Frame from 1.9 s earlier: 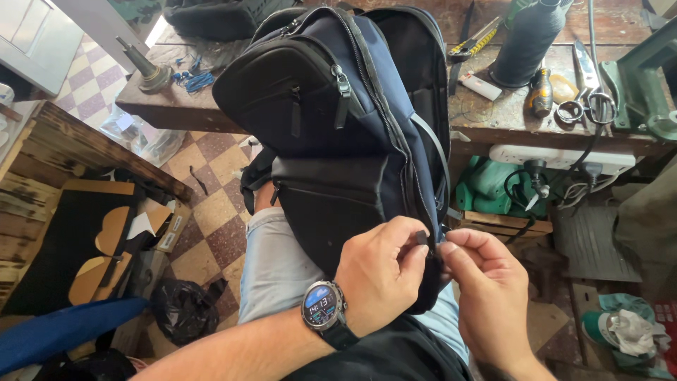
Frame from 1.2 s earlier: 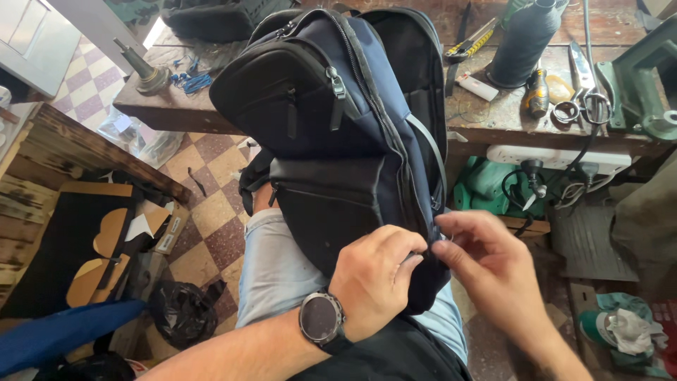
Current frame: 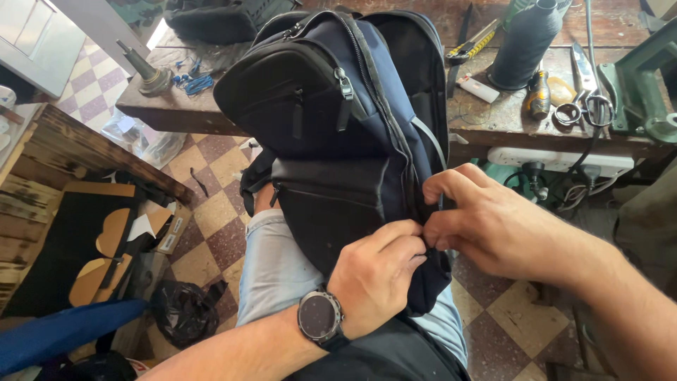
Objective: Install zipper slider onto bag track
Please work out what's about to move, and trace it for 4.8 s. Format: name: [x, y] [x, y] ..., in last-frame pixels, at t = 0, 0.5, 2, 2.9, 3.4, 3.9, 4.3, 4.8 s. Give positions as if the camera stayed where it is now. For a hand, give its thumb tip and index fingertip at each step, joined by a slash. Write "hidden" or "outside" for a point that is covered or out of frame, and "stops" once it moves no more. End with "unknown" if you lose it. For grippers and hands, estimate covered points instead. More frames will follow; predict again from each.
left hand: [419, 255]/[423, 253] [412, 252]/[415, 258] [420, 245]/[428, 251] [412, 250]/[428, 250] [407, 250]/[419, 251] [407, 257]/[421, 248] [410, 265]/[431, 251] [418, 256]/[422, 258]
right hand: [441, 235]/[435, 242] [432, 236]/[441, 240] [440, 233]/[442, 244] [448, 228]/[437, 241] [427, 237]/[431, 240] [459, 252]/[454, 238] [439, 261]/[426, 263] [434, 255]/[430, 261]

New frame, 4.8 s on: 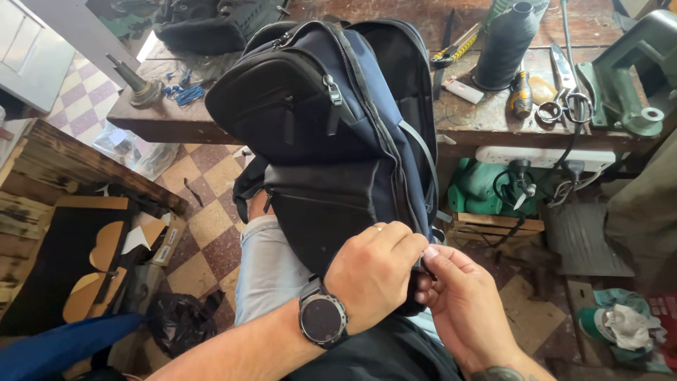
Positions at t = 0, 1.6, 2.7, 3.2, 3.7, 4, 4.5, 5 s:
navy and black backpack: [334, 166] [332, 162] [314, 161] [310, 149] [299, 161] [291, 149] [283, 158] [263, 159]
zipper slider with black pull tab: [420, 264] [413, 243] hidden hidden hidden hidden hidden hidden
left hand: [412, 253]/[416, 255] [405, 231]/[400, 238] [323, 69]/[281, 37] [298, 35]/[282, 42] [258, 85]/[283, 60] [273, 114]/[290, 99] [274, 127]/[273, 129] [237, 135]/[231, 105]

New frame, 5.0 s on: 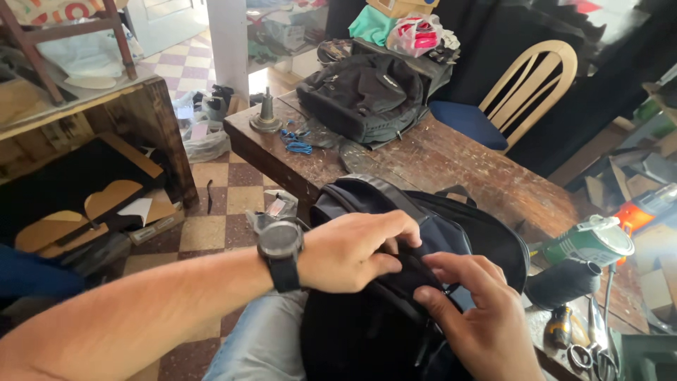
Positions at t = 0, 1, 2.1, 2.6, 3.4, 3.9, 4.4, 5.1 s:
navy and black backpack: [402, 291] [400, 300] [418, 323] [345, 287] [395, 283] [453, 296] [459, 312] [442, 320]
zipper slider with black pull tab: hidden hidden [516, 285] [459, 259] [442, 198] [392, 249] stops
left hand: [395, 262]/[409, 242] [407, 292]/[420, 278] [472, 280]/[493, 277] [440, 277]/[430, 263] [467, 226]/[464, 227] [527, 378]/[515, 361] [512, 369]/[521, 364] [485, 374]/[440, 359]
right hand: [423, 292]/[427, 261] [466, 314]/[475, 337] [578, 338]/[533, 310] [467, 307]/[467, 333] [494, 320]/[490, 308] [566, 368]/[553, 350] [502, 378]/[516, 372] [505, 353]/[505, 338]

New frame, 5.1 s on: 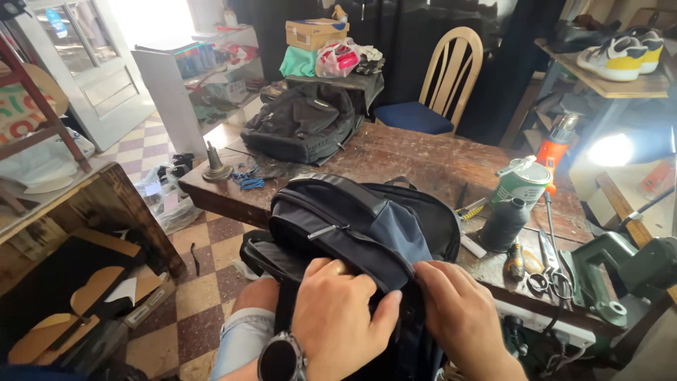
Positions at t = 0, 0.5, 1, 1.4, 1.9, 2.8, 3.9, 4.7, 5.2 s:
navy and black backpack: [365, 270] [367, 272] [355, 273] [327, 277] [338, 278] [343, 273] [335, 276] [353, 282] [350, 281]
left hand: [401, 298]/[371, 301] [406, 282]/[377, 303] [379, 256]/[325, 291] [305, 275]/[295, 269] [335, 289]/[322, 300] [366, 295]/[361, 259] [356, 282]/[360, 278] [371, 208]/[373, 214] [376, 241]/[371, 219]
right hand: [423, 280]/[419, 267] [447, 270]/[426, 269] [400, 268]/[397, 260] [348, 272]/[344, 276] [370, 277]/[350, 280] [385, 267]/[383, 264] [375, 262]/[374, 260] [398, 217]/[395, 205] [393, 215]/[391, 209]

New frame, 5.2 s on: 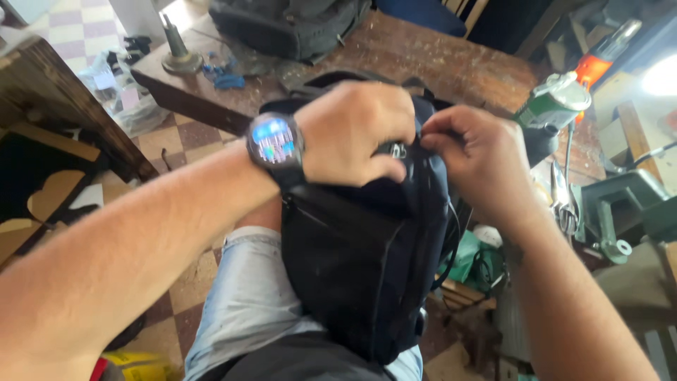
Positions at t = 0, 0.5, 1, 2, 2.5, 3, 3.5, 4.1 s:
navy and black backpack: [368, 217] [375, 198] [353, 197] [344, 188] [359, 195] [355, 203] [363, 207] [347, 206]
left hand: [407, 172]/[405, 144] [384, 183]/[361, 150] [358, 215]/[344, 170] [373, 207]/[337, 148] [380, 201]/[388, 134] [384, 212]/[354, 227] [395, 213]/[377, 213] [425, 248]/[420, 218]
right hand: [428, 139]/[426, 131] [410, 160]/[409, 158] [403, 199]/[392, 198] [427, 209]/[404, 208] [445, 198]/[419, 190] [442, 202]/[407, 211] [415, 220]/[404, 204] [422, 191]/[413, 194]

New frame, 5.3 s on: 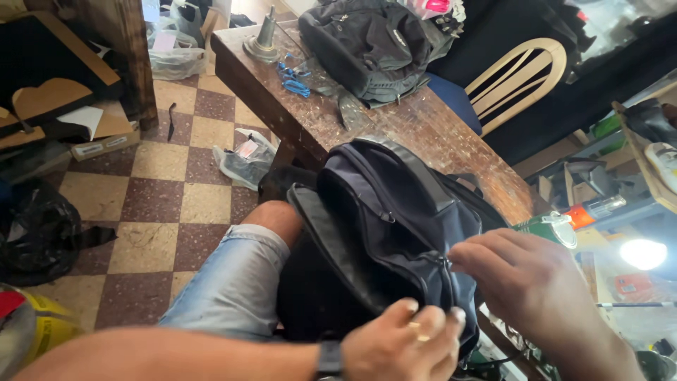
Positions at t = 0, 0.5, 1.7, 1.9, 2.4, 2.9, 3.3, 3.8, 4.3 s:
navy and black backpack: [381, 254] [389, 259] [380, 251] [378, 247] [375, 254] [393, 250] [392, 247] [401, 240] [401, 248]
left hand: [449, 346]/[450, 336] [388, 294]/[420, 264] [417, 312]/[407, 312] [427, 325]/[420, 310] [406, 308]/[385, 285] [384, 266]/[393, 237] [380, 258]/[395, 227] [386, 216]/[393, 217] [401, 256]/[379, 209]
right hand: [490, 264]/[455, 264] [449, 285]/[449, 274] [415, 264]/[418, 268] [410, 252]/[403, 258] [414, 245]/[412, 241] [429, 259]/[424, 250] [435, 258]/[434, 252] [434, 250]/[433, 243] [419, 246]/[416, 240]

